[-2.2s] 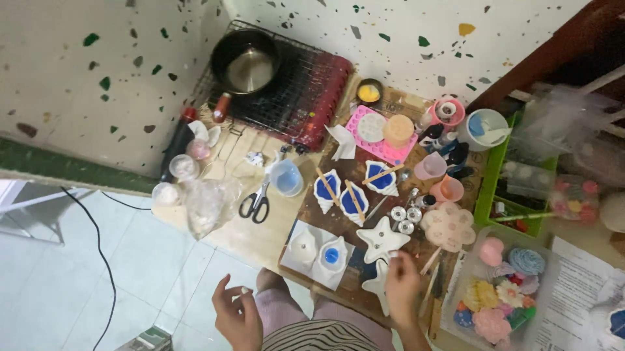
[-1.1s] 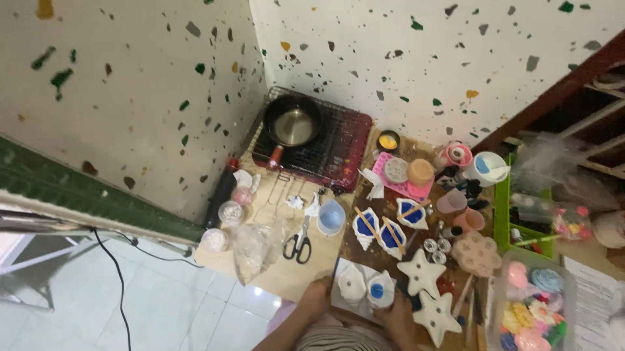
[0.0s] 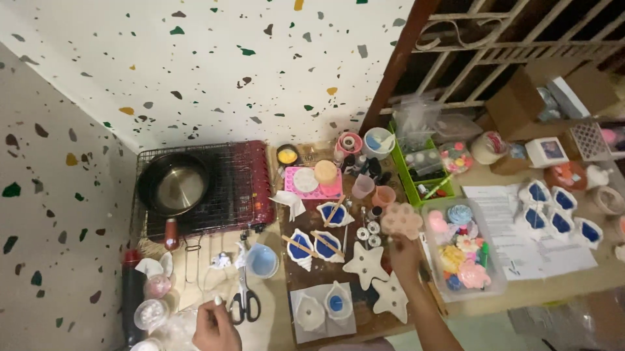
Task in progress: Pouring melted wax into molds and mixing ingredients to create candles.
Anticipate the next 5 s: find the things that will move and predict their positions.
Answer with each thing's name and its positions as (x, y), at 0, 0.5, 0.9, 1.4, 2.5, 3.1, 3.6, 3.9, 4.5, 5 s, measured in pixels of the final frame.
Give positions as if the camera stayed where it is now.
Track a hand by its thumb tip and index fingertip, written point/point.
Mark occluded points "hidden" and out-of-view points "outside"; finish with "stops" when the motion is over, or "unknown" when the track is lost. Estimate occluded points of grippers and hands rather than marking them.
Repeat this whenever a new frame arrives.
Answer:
small clear bottle of white powder: (373, 214) (384, 221) (360, 249) (329, 300) (280, 301) outside outside outside (264, 302) (241, 305)
small black bottle cap: (377, 211) (388, 216) (371, 249) (343, 297) (289, 320) hidden hidden hidden (272, 316) (245, 323)
right hand: (393, 242)/(396, 234) (381, 217)/(390, 216) (369, 253)/(373, 250) (345, 300)/(348, 298) (311, 314)/(305, 295) (365, 224)/(370, 223) (361, 220)/(370, 222) (363, 218)/(371, 218) (368, 332)/(361, 324) (344, 340)/(332, 326)

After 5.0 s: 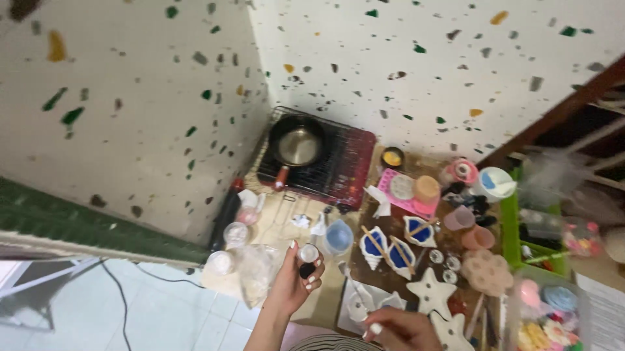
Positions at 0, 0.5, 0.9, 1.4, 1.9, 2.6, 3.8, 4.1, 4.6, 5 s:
small clear bottle of white powder: (308, 254) (302, 249) (317, 254) (322, 260) (322, 261) (324, 262) (308, 253) stops
small black bottle cap: (307, 270) (291, 265) (301, 270) hidden hidden hidden hidden hidden (291, 276) (291, 275)
thin metal spatula spoon: (357, 291) (366, 257) (359, 260) (361, 266) (364, 266) (363, 268) (363, 247) (355, 247) stops
left hand: (292, 241)/(315, 257) (285, 241)/(301, 256) (303, 249)/(318, 247) (308, 259)/(319, 251) (309, 262)/(319, 253) (311, 263)/(321, 254) (298, 254)/(307, 248) (293, 258)/(304, 256) stops
right hand: (379, 336)/(371, 318) (384, 269)/(380, 257) (390, 268)/(386, 259) (374, 269)/(366, 261) (380, 266)/(370, 262) (379, 267)/(369, 263) (385, 254)/(378, 252) (365, 253)/(363, 248) (359, 252)/(357, 247) (360, 250)/(357, 245)

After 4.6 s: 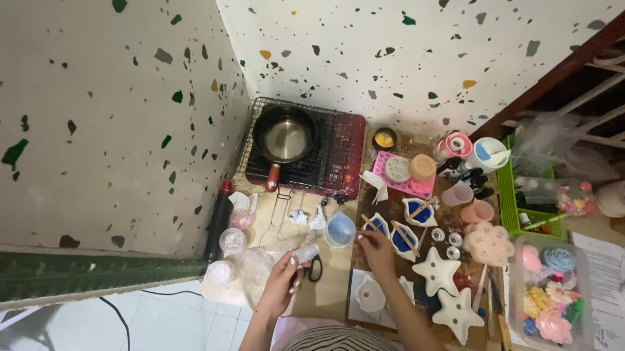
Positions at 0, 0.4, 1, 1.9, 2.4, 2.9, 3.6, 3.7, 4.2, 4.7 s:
small clear bottle of white powder: (306, 253) (307, 250) (307, 248) (308, 247) (317, 240) (321, 238) (330, 244) stops
small black bottle cap: (296, 276) (295, 274) (297, 271) (297, 269) (304, 262) (305, 259) (312, 264) stops
thin metal spatula spoon: (353, 234) (355, 231) (359, 234) (372, 229) (369, 235) (375, 240) (368, 253) (368, 253) (368, 250) (371, 247)
left hand: (295, 256)/(305, 252) (296, 256)/(307, 254) (294, 251)/(305, 253) (293, 247)/(306, 255) (303, 240)/(315, 251) (302, 236)/(318, 240) (314, 242)/(326, 240) stops
right hand: (361, 238)/(358, 233) (361, 236)/(358, 232) (374, 233)/(369, 231) (386, 239)/(378, 235) (408, 242)/(396, 237) (417, 248)/(404, 242) (393, 260)/(382, 252) (393, 260)/(381, 252) (395, 254)/(382, 250) (402, 248)/(388, 245)

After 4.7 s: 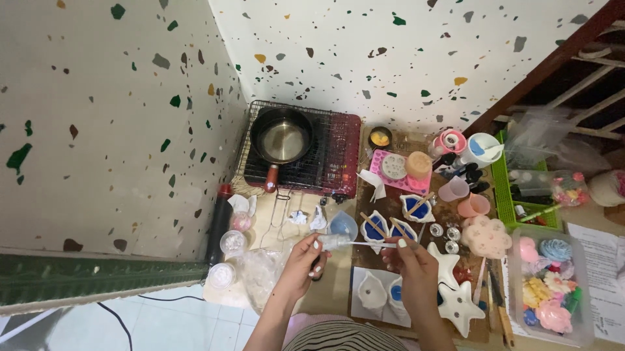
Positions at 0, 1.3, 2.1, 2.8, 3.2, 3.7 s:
small clear bottle of white powder: (334, 242) (322, 241) (339, 257) (308, 264) (412, 280) (471, 297)
small black bottle cap: (315, 263) (318, 264) (361, 262) (356, 271) (446, 288) (499, 302)
thin metal spatula spoon: (373, 244) (341, 232) stops
left hand: (318, 241)/(327, 240) (305, 239)/(339, 239) (328, 252)/(337, 247) (302, 264)/(309, 259) (386, 271)/(390, 275) (456, 300)/(453, 293)
right hand: (403, 243)/(389, 241) (353, 271)/(354, 255) (368, 274)/(367, 252) (357, 282)/(360, 267) (447, 299)/(448, 278) (502, 299)/(497, 282)

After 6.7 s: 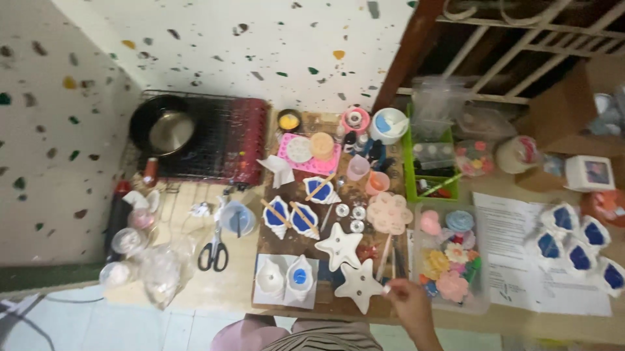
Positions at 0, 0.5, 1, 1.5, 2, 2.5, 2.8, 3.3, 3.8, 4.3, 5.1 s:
white starfish-shaped dish: (359, 285) (359, 285) (359, 285) (359, 285) (346, 277) (346, 278) (369, 290) (385, 300) (344, 291) (345, 279) (353, 276)
right hand: (389, 292)/(387, 286) (390, 285)/(393, 287) (380, 286)/(384, 282) (380, 278)/(380, 281) (349, 292)/(375, 267) (349, 298)/(373, 265) (372, 313)/(385, 293) (396, 332)/(402, 312) (341, 310)/(366, 278) (346, 300)/(369, 270) (355, 301)/(379, 275)

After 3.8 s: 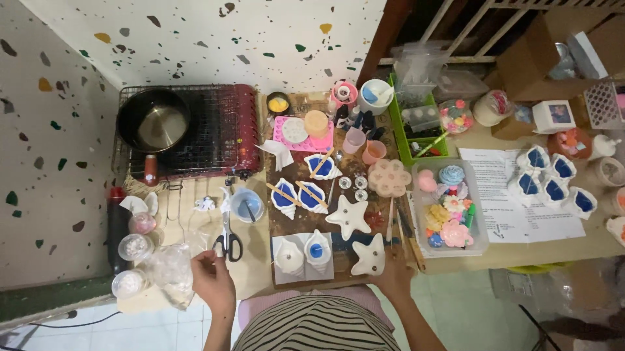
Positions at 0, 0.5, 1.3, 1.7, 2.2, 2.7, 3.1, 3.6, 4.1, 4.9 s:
black saucepan with wooden handle: (154, 120) (154, 120) (154, 120) (154, 120) (154, 120) (152, 125) (144, 121) (149, 124) (150, 132) (176, 169)
white starfish-shaped dish: (369, 256) (367, 247) (372, 244) (373, 247) (362, 243) stops
left hand: (217, 256)/(213, 254) (215, 258)/(217, 258) (203, 308)/(200, 310) (214, 306)/(206, 306) (196, 280)/(197, 279) (172, 193)/(181, 193) (184, 174)/(185, 180) (183, 179)/(181, 187) (181, 197)/(178, 209) (198, 232)/(197, 234)
right hand: (365, 278)/(383, 244) (367, 269)/(383, 237) (374, 269)/(392, 241) (373, 262)/(387, 241) (296, 195)/(298, 190) (267, 220)/(264, 211) (249, 217)/(243, 207) (272, 211)/(271, 205) (266, 214)/(266, 209) (284, 215)/(282, 207)

